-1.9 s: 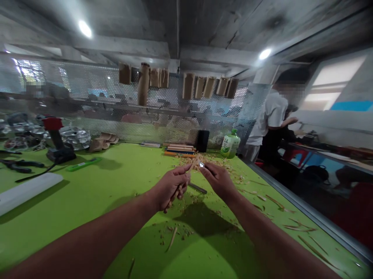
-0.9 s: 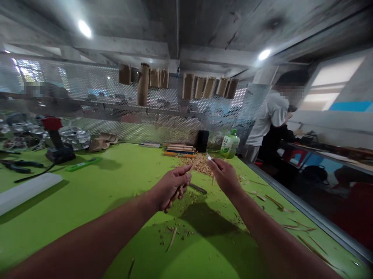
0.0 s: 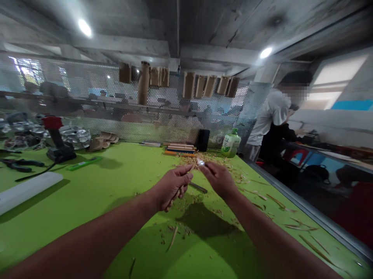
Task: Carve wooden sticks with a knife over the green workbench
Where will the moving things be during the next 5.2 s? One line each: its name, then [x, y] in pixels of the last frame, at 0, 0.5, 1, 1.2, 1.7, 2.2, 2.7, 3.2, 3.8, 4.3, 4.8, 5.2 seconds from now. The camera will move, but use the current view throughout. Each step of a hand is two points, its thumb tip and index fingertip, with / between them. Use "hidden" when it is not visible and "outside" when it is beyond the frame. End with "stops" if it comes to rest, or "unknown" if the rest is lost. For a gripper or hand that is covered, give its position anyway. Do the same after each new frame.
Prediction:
red-handled utility knife: [203, 164] [196, 171] [196, 171] [200, 166] [200, 168] [199, 167] [222, 153] [199, 168] [199, 168] [205, 162] [199, 167] [198, 169]
right hand: [202, 166]/[208, 175] [194, 173]/[201, 181] [194, 175]/[202, 181] [198, 170]/[205, 178] [199, 170]/[206, 178] [198, 171]/[205, 178] [218, 156]/[223, 167] [197, 171]/[204, 179] [196, 172]/[204, 180] [205, 163]/[211, 173] [197, 171]/[204, 179] [195, 172]/[203, 180]

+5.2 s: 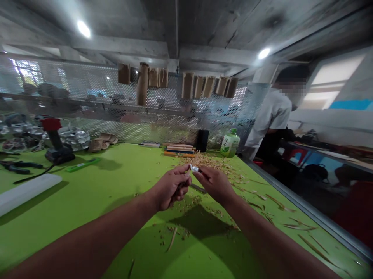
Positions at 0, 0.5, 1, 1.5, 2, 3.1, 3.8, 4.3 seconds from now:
red-handled utility knife: [197, 170] [216, 155] [208, 160] [199, 167] [215, 157] [217, 156] [199, 168] [218, 155]
thin wooden stick: [192, 164] [194, 169] [194, 169] [193, 163] [195, 171] [197, 173] [193, 165] [195, 169]
right hand: [194, 173]/[203, 181] [214, 157]/[220, 169] [207, 162]/[212, 172] [197, 171]/[204, 179] [212, 159]/[217, 169] [214, 157]/[219, 168] [196, 171]/[203, 179] [215, 156]/[220, 168]

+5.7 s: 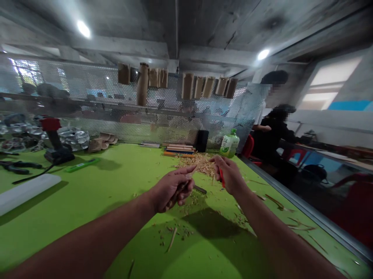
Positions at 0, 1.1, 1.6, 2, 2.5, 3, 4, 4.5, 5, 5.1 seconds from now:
red-handled utility knife: [221, 173] [210, 186] [195, 170] [202, 162] [195, 170] [201, 163] [214, 156] [201, 166] [223, 152] [212, 159]
thin wooden stick: [195, 168] [196, 160] [195, 157] [195, 159] [194, 159] [196, 160] stops
left hand: [191, 179]/[197, 166] [194, 176]/[194, 173] [192, 172]/[194, 167] [193, 173]/[195, 168] [192, 174]/[195, 167] [193, 176]/[196, 170] stops
right hand: [215, 156]/[213, 163] [201, 169]/[199, 170] [193, 175]/[198, 180] [202, 165]/[205, 172] [193, 174]/[199, 182] [202, 165]/[207, 173] [212, 159]/[216, 169] [198, 171]/[204, 178] [219, 154]/[224, 166] [209, 162]/[215, 171]

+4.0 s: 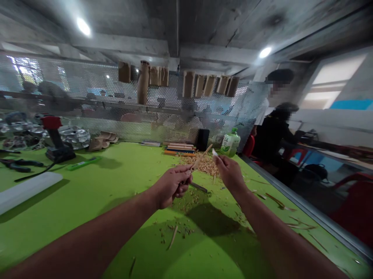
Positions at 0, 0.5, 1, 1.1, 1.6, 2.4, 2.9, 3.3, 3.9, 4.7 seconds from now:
red-handled utility knife: [216, 155] [202, 165] [225, 151] [213, 158] [200, 166] [202, 165] [214, 157] [219, 154] [196, 170] [213, 157]
right hand: [213, 158]/[217, 168] [199, 170]/[205, 177] [221, 154]/[225, 165] [211, 161]/[216, 170] [198, 170]/[206, 178] [199, 169]/[207, 177] [212, 158]/[220, 169] [217, 156]/[221, 167] [194, 175]/[202, 181] [210, 159]/[218, 169]

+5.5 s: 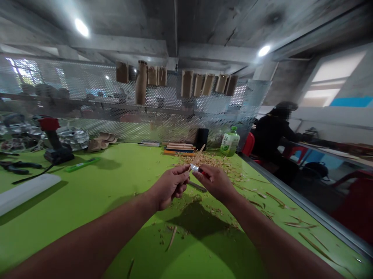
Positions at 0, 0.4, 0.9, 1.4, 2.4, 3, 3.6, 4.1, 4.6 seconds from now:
red-handled utility knife: [198, 170] [203, 163] [198, 168] [199, 167] [196, 170] [201, 166] [199, 168] [196, 170] [202, 164]
right hand: [194, 173]/[203, 180] [200, 165]/[208, 173] [194, 172]/[203, 178] [196, 171]/[204, 178] [193, 175]/[203, 182] [198, 169]/[206, 176] unknown

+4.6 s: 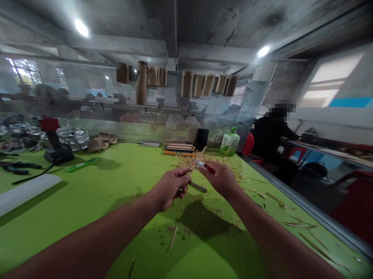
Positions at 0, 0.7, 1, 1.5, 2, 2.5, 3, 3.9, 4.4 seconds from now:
red-handled utility knife: [203, 164] [197, 169] [200, 166] [231, 150] [197, 169] [203, 165] [204, 164] [206, 163] [236, 166]
right hand: [202, 166]/[210, 174] [194, 173]/[203, 181] [197, 170]/[206, 177] [225, 151]/[229, 163] [194, 173]/[203, 180] [199, 168]/[208, 175] unknown

